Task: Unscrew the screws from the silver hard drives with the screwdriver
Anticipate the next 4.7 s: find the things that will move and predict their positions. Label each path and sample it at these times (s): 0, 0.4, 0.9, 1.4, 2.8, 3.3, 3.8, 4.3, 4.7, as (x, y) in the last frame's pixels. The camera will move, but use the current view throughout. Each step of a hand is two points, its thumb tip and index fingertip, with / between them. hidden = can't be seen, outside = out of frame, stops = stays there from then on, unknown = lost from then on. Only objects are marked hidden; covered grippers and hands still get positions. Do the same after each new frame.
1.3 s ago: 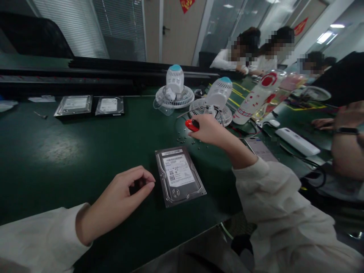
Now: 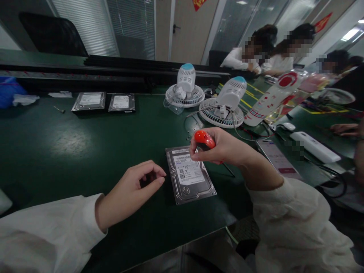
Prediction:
red and black screwdriver: (207, 142) (189, 185) (184, 189) (185, 188) (188, 185) (211, 190) (230, 143) (209, 135) (206, 136)
left hand: (165, 176)/(166, 177) (164, 178)/(166, 179) (163, 178)/(166, 179) (163, 178)/(166, 180) (159, 188)/(161, 188) (176, 214)/(180, 213) (176, 210)/(182, 207) (172, 216)/(173, 211) (177, 223)/(173, 217)
right hand: (192, 160)/(193, 151) (180, 203)/(180, 196) (177, 202)/(180, 198) (177, 200)/(179, 197) (179, 196)/(180, 195) (201, 196)/(201, 197) (218, 148)/(224, 148) (205, 142)/(209, 140) (204, 142)/(206, 141)

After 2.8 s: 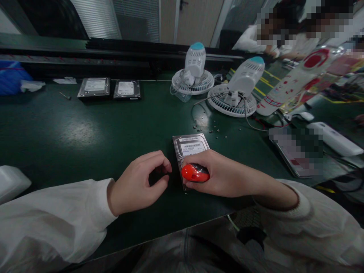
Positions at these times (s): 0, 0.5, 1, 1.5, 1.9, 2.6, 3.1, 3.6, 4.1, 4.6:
red and black screwdriver: (197, 173) (221, 178) (242, 131) (218, 124) (215, 125) (214, 126) (218, 125) (215, 127) stops
left hand: (167, 175)/(169, 175) (184, 199)/(188, 200) (184, 196)/(189, 194) (180, 201)/(181, 197) (185, 208)/(181, 203) (184, 135)/(182, 139) (191, 127)/(191, 129) (191, 125)/(191, 128) (177, 165)/(184, 166) (173, 167)/(184, 172)
right hand: (187, 183)/(188, 182) (210, 184)/(210, 185) (229, 137)/(236, 137) (214, 132)/(218, 129) (212, 132)/(214, 130) (212, 132)/(214, 131) (213, 132)/(218, 131) (212, 133)/(215, 134) (212, 134)/(219, 134) (211, 135)/(219, 134)

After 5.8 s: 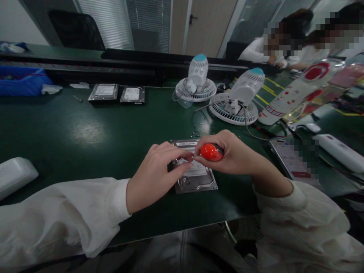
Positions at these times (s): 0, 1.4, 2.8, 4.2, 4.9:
red and black screwdriver: (213, 152) (216, 151) (213, 152) hidden (240, 72)
silver hard drive: (193, 165) (193, 165) (193, 165) (193, 165) (197, 148)
small metal screw: (192, 161) (176, 183) (178, 193) (181, 187) (184, 167)
left hand: (189, 163)/(194, 159) (173, 181)/(176, 185) (174, 192)/(174, 195) (180, 189)/(178, 184) (185, 171)/(183, 168)
right hand: (196, 162)/(196, 159) (197, 160)/(203, 154) (197, 159)/(203, 156) unknown

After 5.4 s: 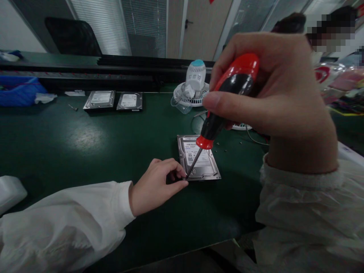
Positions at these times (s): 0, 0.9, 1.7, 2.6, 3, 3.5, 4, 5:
red and black screwdriver: (224, 102) (214, 111) (216, 112) (220, 119) (218, 124) (209, 123) (219, 121) (215, 122)
right hand: (199, 98)/(214, 92) (189, 111)/(205, 101) (191, 103)/(212, 103) (196, 97)/(203, 72) (198, 117)/(202, 88) (210, 124)/(204, 89) (211, 119)/(200, 94) (219, 119)/(201, 98)

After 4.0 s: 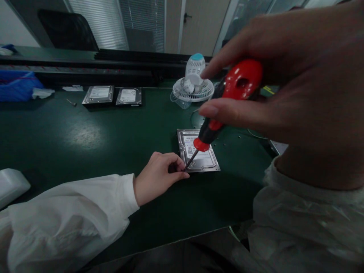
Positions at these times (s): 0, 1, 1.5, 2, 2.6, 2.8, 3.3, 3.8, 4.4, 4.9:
red and black screwdriver: (222, 108) (219, 108) (216, 107) (213, 106) (217, 108) (218, 108) (224, 110) (219, 109) (227, 114) (222, 111)
right hand: (215, 104)/(203, 83) (223, 102)/(205, 85) unknown

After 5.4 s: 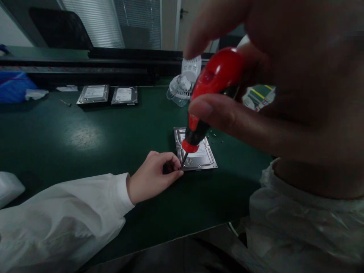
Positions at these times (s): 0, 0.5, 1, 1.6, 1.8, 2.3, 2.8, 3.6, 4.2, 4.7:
red and black screwdriver: (210, 105) (206, 104) (201, 101) (208, 104) (209, 103) (224, 105) (220, 104) (226, 106) (219, 104) (227, 106)

